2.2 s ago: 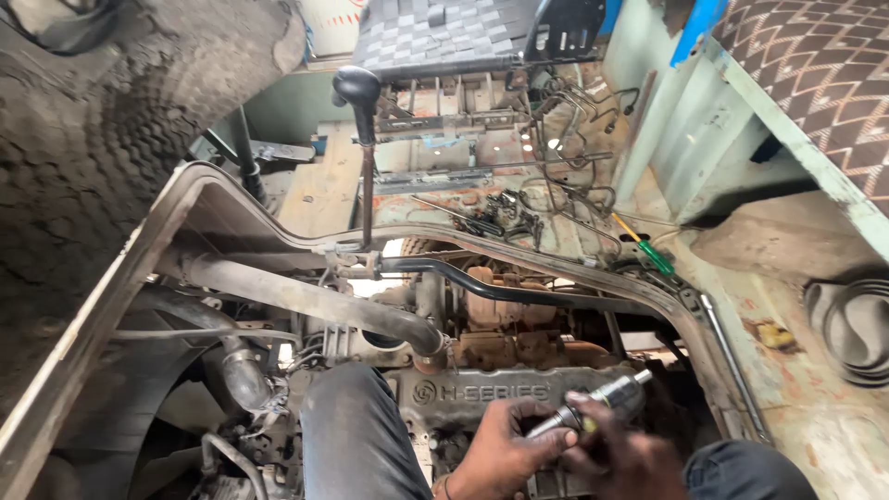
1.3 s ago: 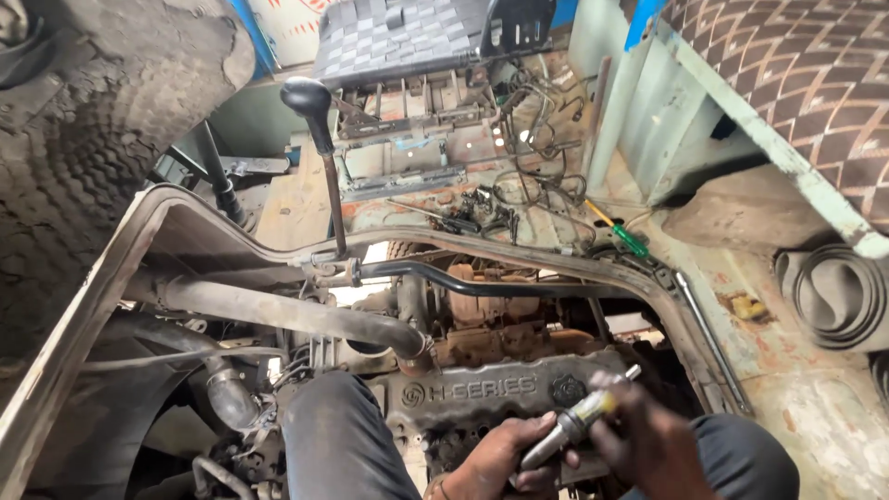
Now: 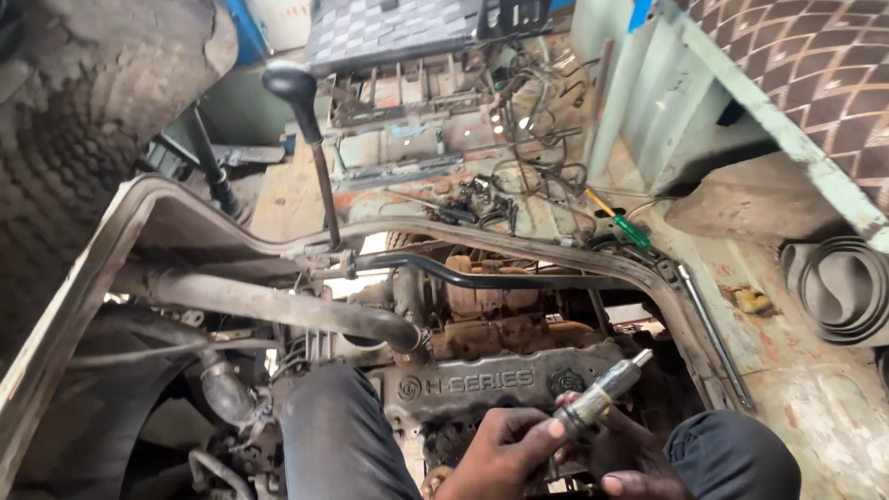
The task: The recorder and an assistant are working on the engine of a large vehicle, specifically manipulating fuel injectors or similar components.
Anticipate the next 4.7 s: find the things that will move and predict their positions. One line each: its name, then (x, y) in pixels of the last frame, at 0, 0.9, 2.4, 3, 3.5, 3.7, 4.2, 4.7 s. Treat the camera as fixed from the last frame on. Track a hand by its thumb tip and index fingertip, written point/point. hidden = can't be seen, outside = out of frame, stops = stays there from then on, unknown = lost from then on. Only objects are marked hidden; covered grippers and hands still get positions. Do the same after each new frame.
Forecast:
metal fuel injector: (590, 404) (565, 400) (559, 396) (552, 387) (557, 394) (559, 396) (549, 386) (549, 381)
left hand: (559, 426)/(563, 444) (526, 431)/(530, 428) (539, 425)/(523, 405) (540, 421)/(518, 413) (527, 412)/(529, 427) (517, 405)/(532, 429) (507, 391)/(529, 427) (531, 407)/(522, 406)
right hand: (618, 479)/(567, 397) (620, 435)/(586, 481) (593, 426)/(608, 366) (578, 423)/(567, 379) (604, 421)/(599, 372) (588, 433)/(575, 400) (600, 420)/(570, 365) (582, 448)/(554, 398)

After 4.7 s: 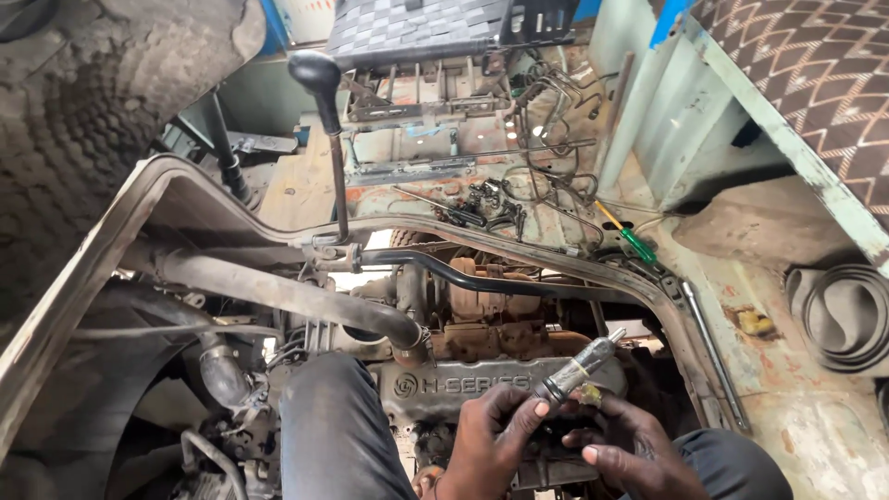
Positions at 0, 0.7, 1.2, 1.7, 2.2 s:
metal fuel injector: (564, 382) (556, 397) (556, 407) (564, 404) (556, 402)
left hand: (545, 406)/(534, 405) (520, 427)/(525, 420) (519, 425)/(519, 413) (527, 415)/(512, 412) (536, 421)/(508, 407)
right hand: (593, 452)/(566, 400) (604, 466)/(560, 409) (614, 462)/(643, 391) (611, 457)/(634, 402) (594, 455)/(611, 398)

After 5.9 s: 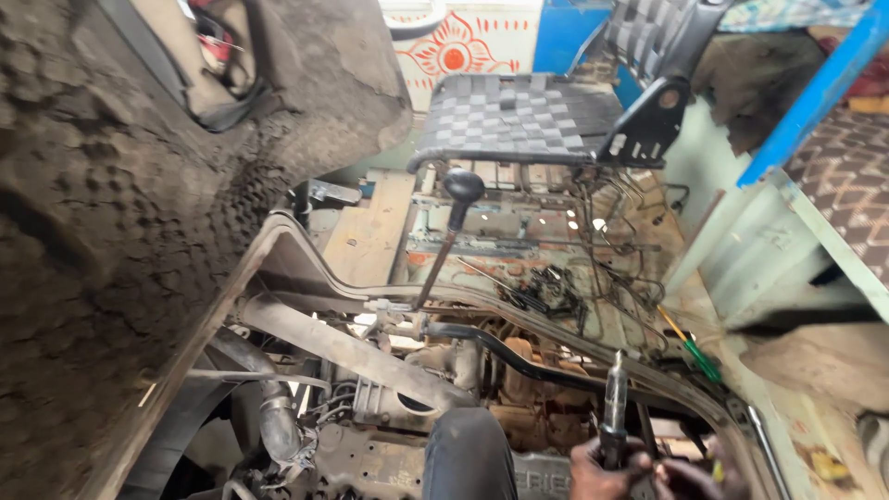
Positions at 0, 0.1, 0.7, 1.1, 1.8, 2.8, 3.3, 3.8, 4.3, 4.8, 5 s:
metal fuel injector: (614, 412) (632, 421) (676, 455) (679, 462) (687, 472) (682, 475) (687, 461) (702, 459) (691, 444) (689, 457) (680, 471)
left hand: (651, 459)/(640, 447) (655, 461)/(642, 447) (669, 479)/(658, 448) (669, 486)/(662, 450) outside outside (676, 496)/(672, 492) (672, 488)/(655, 445) (658, 474)/(651, 429) (666, 494)/(654, 447) outside/(645, 465)
right hand: (674, 496)/(709, 460) (685, 480)/(739, 433) (739, 434)/(782, 356) (740, 458)/(784, 354) (776, 468)/(747, 387) outside/(735, 448) outside/(731, 449) outside/(753, 448) outside/(765, 450) outside/(723, 444) outside/(713, 441)

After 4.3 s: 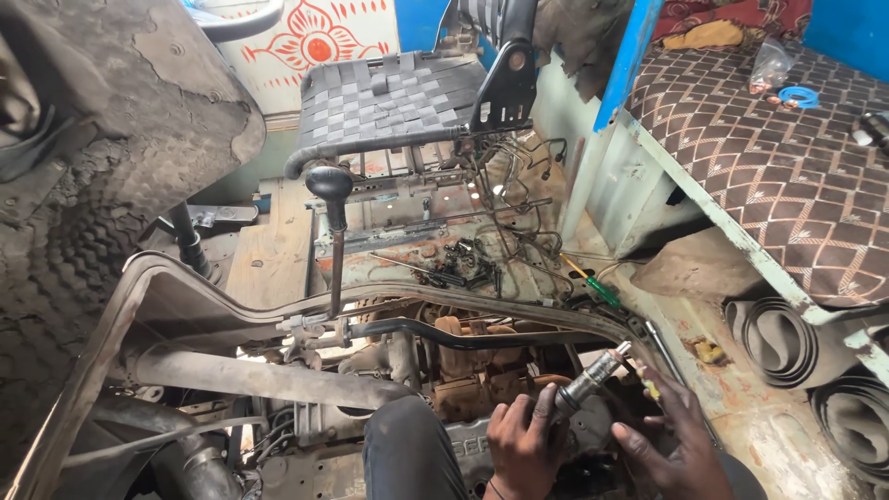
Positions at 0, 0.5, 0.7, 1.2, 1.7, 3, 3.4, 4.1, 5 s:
metal fuel injector: (583, 385) (584, 397) (581, 411) (576, 445) (588, 459) (571, 409) (561, 430) (618, 467) (590, 470)
left hand: (563, 420)/(548, 383) (573, 435)/(555, 397) (567, 456)/(552, 416) (579, 475)/(567, 470) (558, 463)/outside (569, 438)/(582, 453) (585, 444)/(588, 450) (639, 465)/(650, 486) (593, 455)/(609, 481)
right hand: (618, 432)/(642, 370) (612, 435)/(611, 375) (610, 440)/(601, 376) (604, 485)/(594, 409) (607, 485)/(607, 432) (632, 490)/(625, 428) (607, 491)/(647, 430) (659, 490)/(696, 463) (615, 498)/(635, 446)

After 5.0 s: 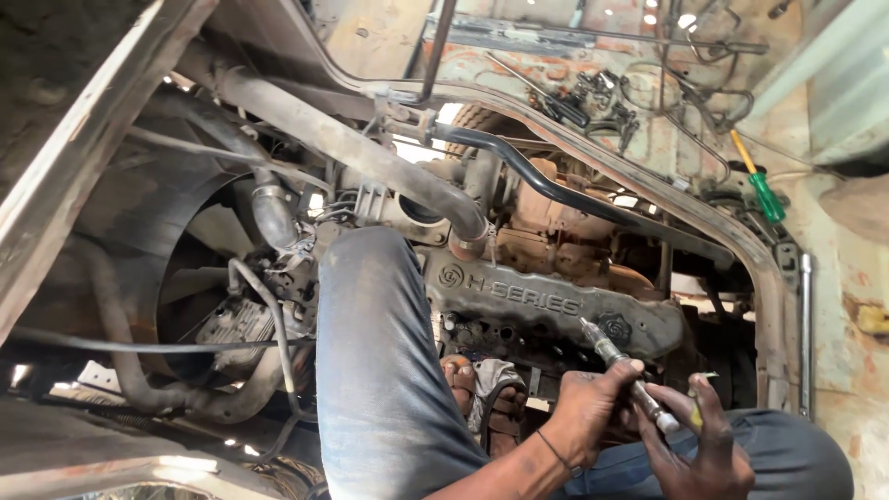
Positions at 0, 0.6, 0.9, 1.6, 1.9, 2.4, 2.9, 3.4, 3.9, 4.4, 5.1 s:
metal fuel injector: (625, 372) (648, 336) (604, 314) (530, 311) (537, 299) (594, 275) (578, 277) (554, 294) (617, 260) (596, 337) (592, 350)
left hand: (635, 361)/(638, 392) (633, 393)/(635, 409) (632, 388)/(628, 399) (634, 388)/(624, 391) (635, 385)/(626, 381) (669, 441)/(657, 435) (675, 434)/(661, 423) (683, 431)/(669, 424) (665, 426)/(650, 426) (639, 361)/(625, 344) (596, 403)/(561, 376)
right hand: (638, 408)/(701, 375) (700, 336)/(743, 317) (630, 301)/(659, 263) (537, 316)/(544, 276) (547, 301)/(560, 264) (605, 273)/(635, 232) (584, 272)/(609, 231) (563, 289)/(573, 249) (653, 241)/(664, 230) (663, 340)/(653, 328) (633, 406)/(679, 369)

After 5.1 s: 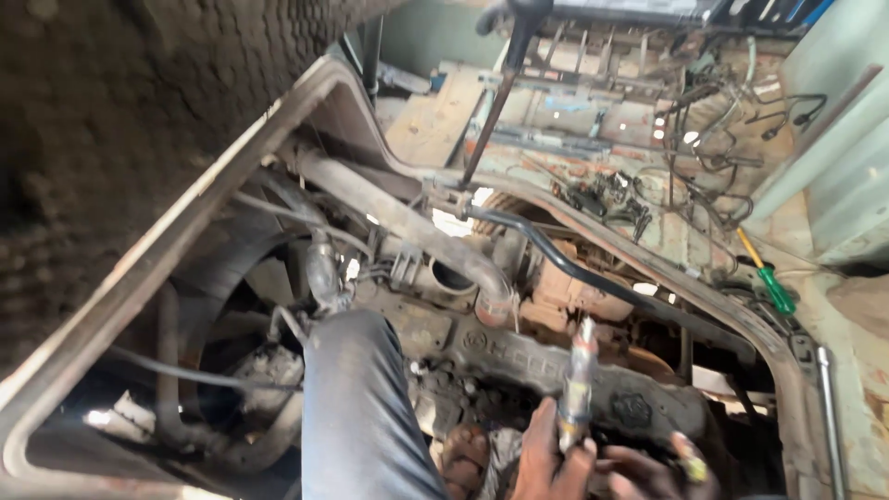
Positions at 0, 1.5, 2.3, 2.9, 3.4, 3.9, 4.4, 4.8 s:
metal fuel injector: (578, 389) (623, 460) (633, 466) (637, 473) (625, 470) (612, 440) (630, 444) (636, 449)
left hand: (584, 440)/(550, 413) outside/(604, 481) outside/(592, 448) (605, 499)/(591, 468) outside/(582, 464) (604, 490)/(596, 469) (620, 487)/(620, 471) (628, 495)/(613, 457)
right hand: (631, 466)/(672, 428) outside/(687, 434) outside/(696, 457) outside/(696, 453) (691, 459)/(707, 445) outside/(712, 494) unknown

